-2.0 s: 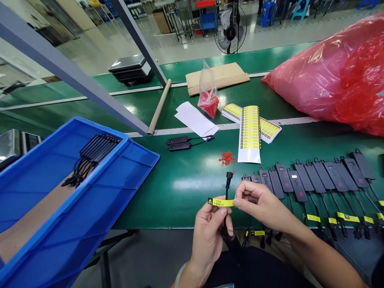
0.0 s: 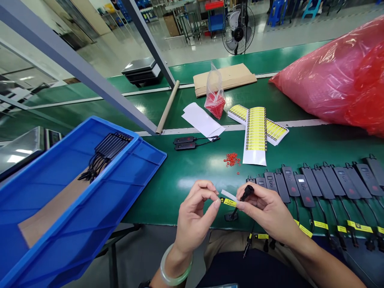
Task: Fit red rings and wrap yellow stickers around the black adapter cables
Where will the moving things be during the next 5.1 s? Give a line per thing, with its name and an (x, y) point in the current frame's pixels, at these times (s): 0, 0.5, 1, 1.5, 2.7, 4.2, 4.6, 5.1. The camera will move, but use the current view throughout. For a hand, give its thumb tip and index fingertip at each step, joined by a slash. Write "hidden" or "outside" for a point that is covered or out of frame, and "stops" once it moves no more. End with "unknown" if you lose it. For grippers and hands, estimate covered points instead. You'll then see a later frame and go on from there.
black adapter with cable: (232, 214) (231, 216) (229, 216) (229, 215) (229, 216) (238, 184) (241, 189) (240, 185)
yellow 12V sticker: (229, 201) (228, 201) (227, 201) (228, 200) (229, 201) hidden hidden (236, 225)
left hand: (218, 200)/(219, 205) (218, 197)/(218, 202) (217, 197)/(218, 202) (217, 196)/(217, 201) (218, 197)/(218, 202) (169, 185)/(171, 194) (229, 179)/(232, 173) (230, 163)/(232, 165)
right hand: (235, 202)/(238, 204) (233, 202)/(237, 205) (231, 203)/(235, 206) (232, 202)/(235, 205) (235, 203)/(236, 206) (235, 218)/(229, 223) (245, 234)/(242, 237) (249, 200)/(246, 203)

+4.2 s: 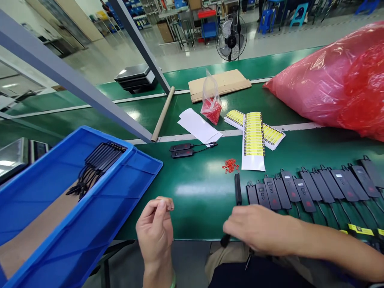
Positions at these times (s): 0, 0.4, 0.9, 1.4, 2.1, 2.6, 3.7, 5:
black adapter with cable: (183, 154) (183, 154) (183, 154) (183, 154) (183, 156) (244, 223) (249, 249) (263, 215)
yellow 12V sticker: hidden hidden hidden (256, 152) (260, 146) (249, 148) (240, 207) (248, 215)
left hand: (166, 199)/(168, 208) (228, 187)/(231, 181) (228, 169)/(231, 171) (257, 165)/(256, 143) (204, 149)/(205, 151) (245, 191)/(247, 196) (246, 213)/(247, 207) (239, 217)/(237, 213)
right hand: (238, 230)/(231, 236) (247, 246)/(245, 249) (251, 208)/(248, 212) (263, 157)/(259, 150) (268, 162)/(265, 157) (246, 190)/(248, 164) (248, 214)/(257, 208) (255, 211)/(258, 212)

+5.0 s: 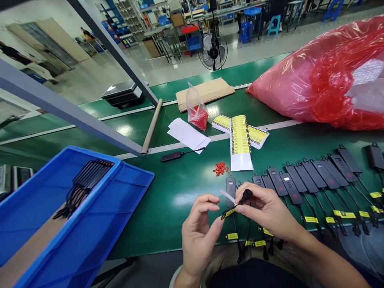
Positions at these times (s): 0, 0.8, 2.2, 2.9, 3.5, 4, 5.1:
black adapter with cable: (243, 210) (227, 217) (226, 223) (227, 222) (228, 221) (235, 214) (213, 196)
yellow 12V sticker: (229, 211) (225, 209) (224, 210) (223, 210) (224, 210) (223, 210) (218, 241)
left hand: (223, 215)/(221, 211) (213, 210)/(214, 215) (214, 208)/(214, 214) (214, 208)/(214, 214) (215, 207)/(215, 213) (227, 209)/(225, 204) (206, 183)/(206, 183)
right hand: (234, 207)/(238, 207) (229, 208)/(234, 208) (230, 209)/(234, 212) (229, 210)/(234, 212) (231, 208)/(235, 212) (233, 209)/(235, 204) (216, 226)/(212, 226)

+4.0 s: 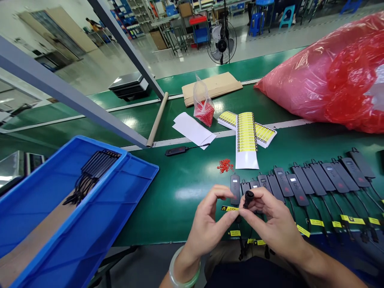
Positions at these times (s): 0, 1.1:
black adapter with cable: (244, 214) (217, 194)
yellow 12V sticker: (230, 209) (222, 238)
left hand: (234, 208)/(231, 203) (211, 180)/(211, 180)
right hand: (240, 208)/(242, 203) (220, 223)/(215, 223)

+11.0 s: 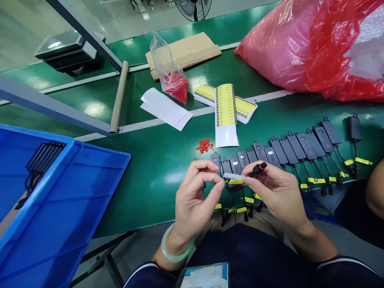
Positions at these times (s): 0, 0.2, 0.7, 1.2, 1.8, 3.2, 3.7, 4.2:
black adapter with cable: (252, 175) (253, 175) (241, 185) (242, 187) (243, 186) hidden hidden (185, 196)
yellow 12V sticker: (235, 180) (236, 181) (239, 181) (239, 182) (239, 182) hidden hidden (150, 266)
left hand: (221, 182)/(223, 185) (223, 181)/(225, 185) (227, 181)/(227, 185) stops

